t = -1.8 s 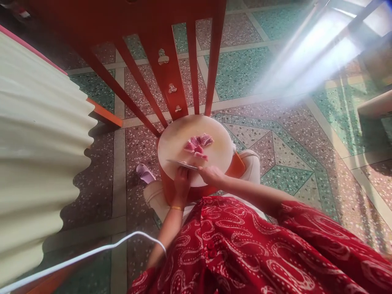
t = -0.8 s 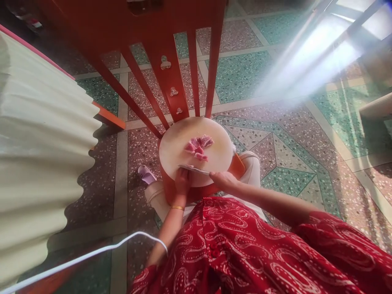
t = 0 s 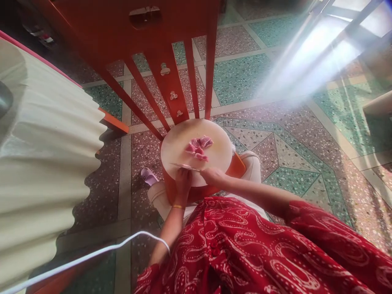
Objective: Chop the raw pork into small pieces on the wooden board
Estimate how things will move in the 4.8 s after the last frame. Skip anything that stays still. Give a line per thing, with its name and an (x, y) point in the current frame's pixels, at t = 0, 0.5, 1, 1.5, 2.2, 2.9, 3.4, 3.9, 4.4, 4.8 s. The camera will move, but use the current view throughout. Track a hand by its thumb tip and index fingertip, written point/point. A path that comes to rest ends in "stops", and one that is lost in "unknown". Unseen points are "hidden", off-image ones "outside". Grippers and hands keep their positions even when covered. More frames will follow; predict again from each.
steel kitchen knife: (189, 168) (199, 164) (205, 161) (201, 167) (185, 161) (185, 162) (199, 167) (190, 164) (194, 165) (199, 163)
left hand: (189, 172)/(191, 171) (190, 172)/(190, 169) (195, 169)/(196, 165) stops
right hand: (202, 175)/(201, 177) (216, 172)/(214, 173) (219, 172)/(219, 175) (216, 176)/(214, 177) (202, 169)/(201, 170) (204, 170)/(201, 170) (213, 173)/(214, 174) (205, 170)/(203, 171) (206, 172)/(205, 173) (213, 170)/(211, 171)

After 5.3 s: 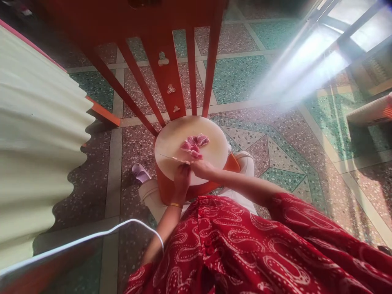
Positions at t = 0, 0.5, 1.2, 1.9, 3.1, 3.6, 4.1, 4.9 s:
steel kitchen knife: (178, 160) (192, 164) (194, 161) hidden (192, 166) (180, 164) (178, 162) (173, 160)
right hand: (194, 169)/(192, 170) (211, 173)/(209, 174) (211, 172)/(209, 174) unknown

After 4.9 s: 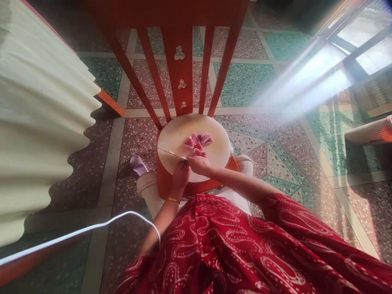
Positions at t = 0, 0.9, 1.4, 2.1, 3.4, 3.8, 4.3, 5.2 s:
steel kitchen knife: (175, 155) (175, 156) (191, 164) (199, 159) (203, 159) (202, 158) (195, 162) (195, 162)
fatty piece of raw pork: hidden hidden hidden (189, 143) (187, 142) (189, 162) (190, 159) (189, 158)
left hand: (189, 166)/(192, 164) (188, 167)/(190, 164) (187, 167)/(189, 164) (188, 166)/(190, 163) (189, 145)/(188, 143) (190, 160)/(188, 160) (192, 164)/(193, 162) (191, 163)/(193, 162)
right hand: (195, 165)/(193, 166) (194, 166)/(194, 168) (206, 174)/(206, 175) (211, 170)/(212, 171) (216, 171)/(213, 170) (214, 172)/(211, 171) (210, 174)/(206, 170) (212, 173)/(208, 169)

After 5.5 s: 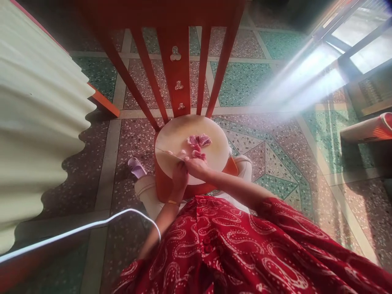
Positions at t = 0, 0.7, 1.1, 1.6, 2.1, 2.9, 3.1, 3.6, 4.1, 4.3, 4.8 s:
steel kitchen knife: (174, 156) (193, 164) (188, 163) (192, 161) (186, 162) (194, 161) (192, 166) (188, 163) stops
fatty piece of raw pork: (184, 159) (187, 163) (186, 165) stops
right hand: (191, 167)/(187, 162) (209, 177)/(205, 167) (203, 177)/(199, 169) (208, 173)/(202, 165) (199, 173)/(197, 170) (207, 174)/(201, 166) (209, 179)/(205, 170) (203, 175)/(198, 167) (204, 174)/(199, 164) (208, 177)/(205, 168) unknown

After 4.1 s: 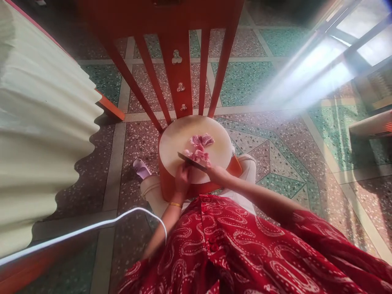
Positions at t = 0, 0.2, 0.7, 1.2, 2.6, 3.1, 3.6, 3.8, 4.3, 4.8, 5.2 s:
steel kitchen knife: (194, 163) (194, 163) (191, 162) (189, 162) (188, 161) (191, 166) (194, 168) (184, 161) (192, 168) (199, 157) (204, 149)
left hand: (191, 169)/(192, 167) (191, 170)/(193, 166) (191, 169)/(193, 169) (191, 169)/(192, 167) (191, 169)/(191, 167) (192, 173)/(192, 167) (191, 171)/(193, 169) (191, 170)/(192, 168) (190, 171)/(191, 169) (191, 170)/(193, 168) (197, 160)/(200, 154)

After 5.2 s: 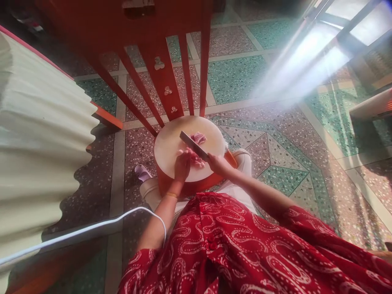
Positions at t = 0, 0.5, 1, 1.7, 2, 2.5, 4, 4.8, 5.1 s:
steel kitchen knife: (195, 147) (203, 146) (207, 149) (190, 156) (192, 157) (190, 160) (190, 159) (177, 158) (189, 158)
pink chunk of raw pork: (189, 152) (187, 147) (189, 144) (179, 161) (183, 161) stops
left hand: (190, 158)/(192, 153) (191, 150)/(192, 151) (191, 147)/(192, 148) (185, 161)/(184, 160) (186, 161)/(185, 157) (187, 164)/(189, 158) (188, 164)/(189, 161) stops
right hand: (206, 159)/(206, 159) (215, 159)/(215, 160) (221, 161)/(220, 164) (205, 162)/(203, 160) (206, 166)/(206, 167) (207, 168)/(205, 169) (206, 165)/(203, 165) (194, 163)/(189, 161) (206, 166)/(202, 164)

